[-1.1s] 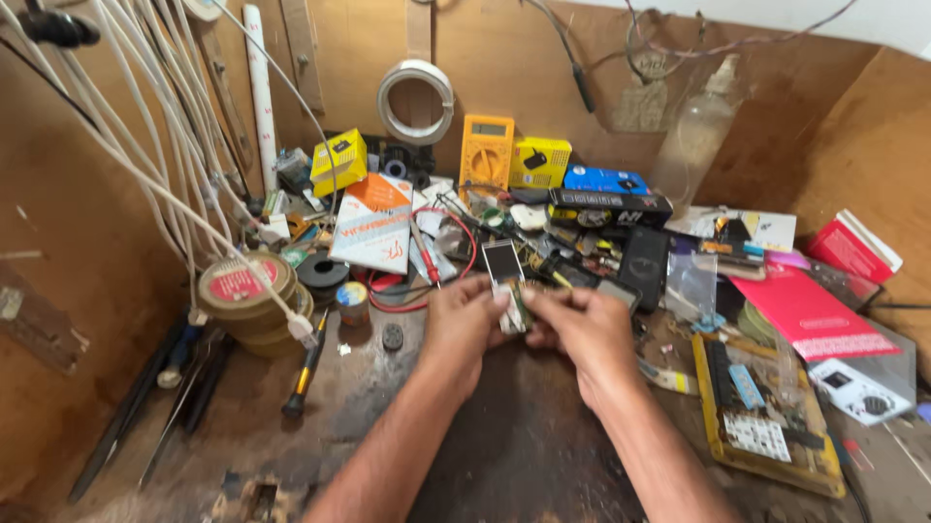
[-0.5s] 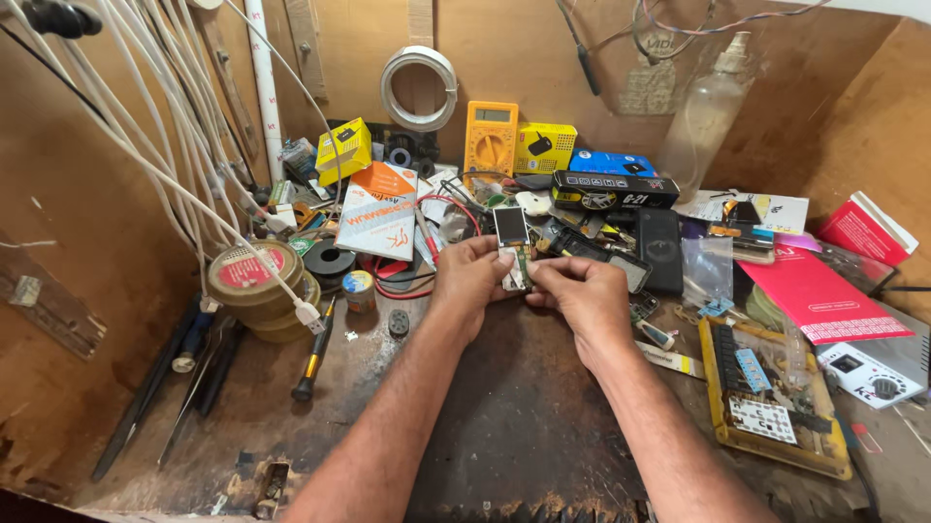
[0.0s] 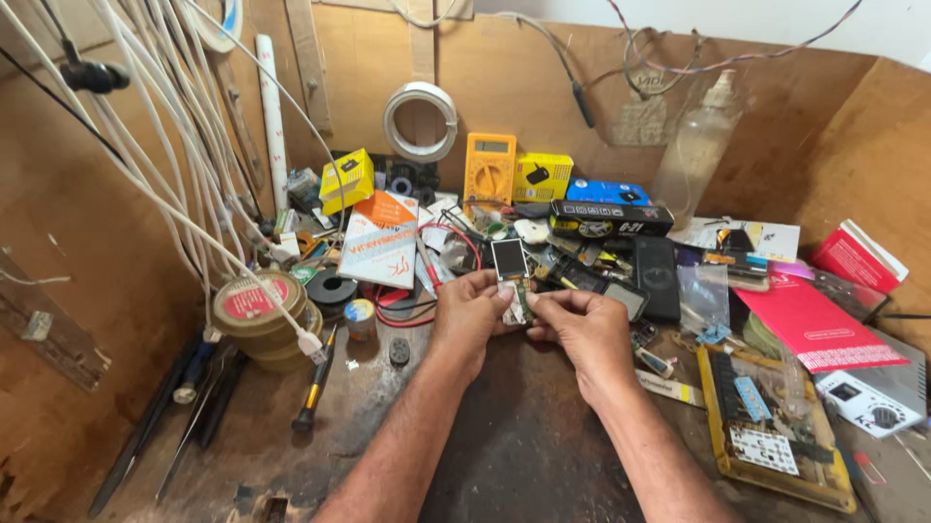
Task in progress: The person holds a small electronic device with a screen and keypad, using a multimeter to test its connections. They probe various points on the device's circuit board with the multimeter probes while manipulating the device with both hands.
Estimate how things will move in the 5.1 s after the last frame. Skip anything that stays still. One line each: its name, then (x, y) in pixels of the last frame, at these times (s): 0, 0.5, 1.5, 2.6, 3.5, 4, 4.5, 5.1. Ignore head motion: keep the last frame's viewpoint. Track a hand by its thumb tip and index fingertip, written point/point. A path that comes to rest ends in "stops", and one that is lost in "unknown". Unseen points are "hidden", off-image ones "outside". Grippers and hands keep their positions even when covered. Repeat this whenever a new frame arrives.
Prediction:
left hand: (511, 285)/(518, 276) (513, 286)/(519, 274) (513, 289)/(521, 279) (505, 291)/(520, 279) (513, 287)/(515, 280) (527, 298)/(522, 283) stops

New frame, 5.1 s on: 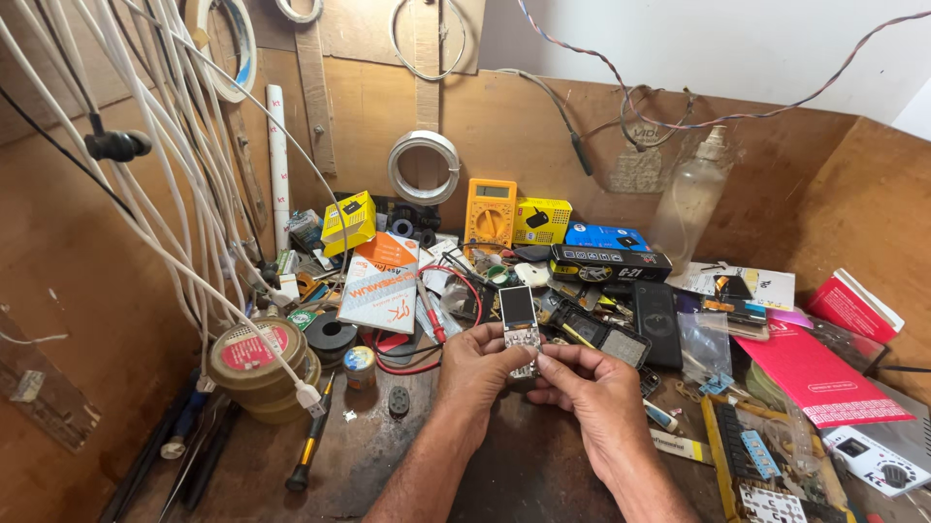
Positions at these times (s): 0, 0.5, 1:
left hand: (531, 350)/(524, 330) (530, 349)/(522, 331) (526, 332)/(524, 329)

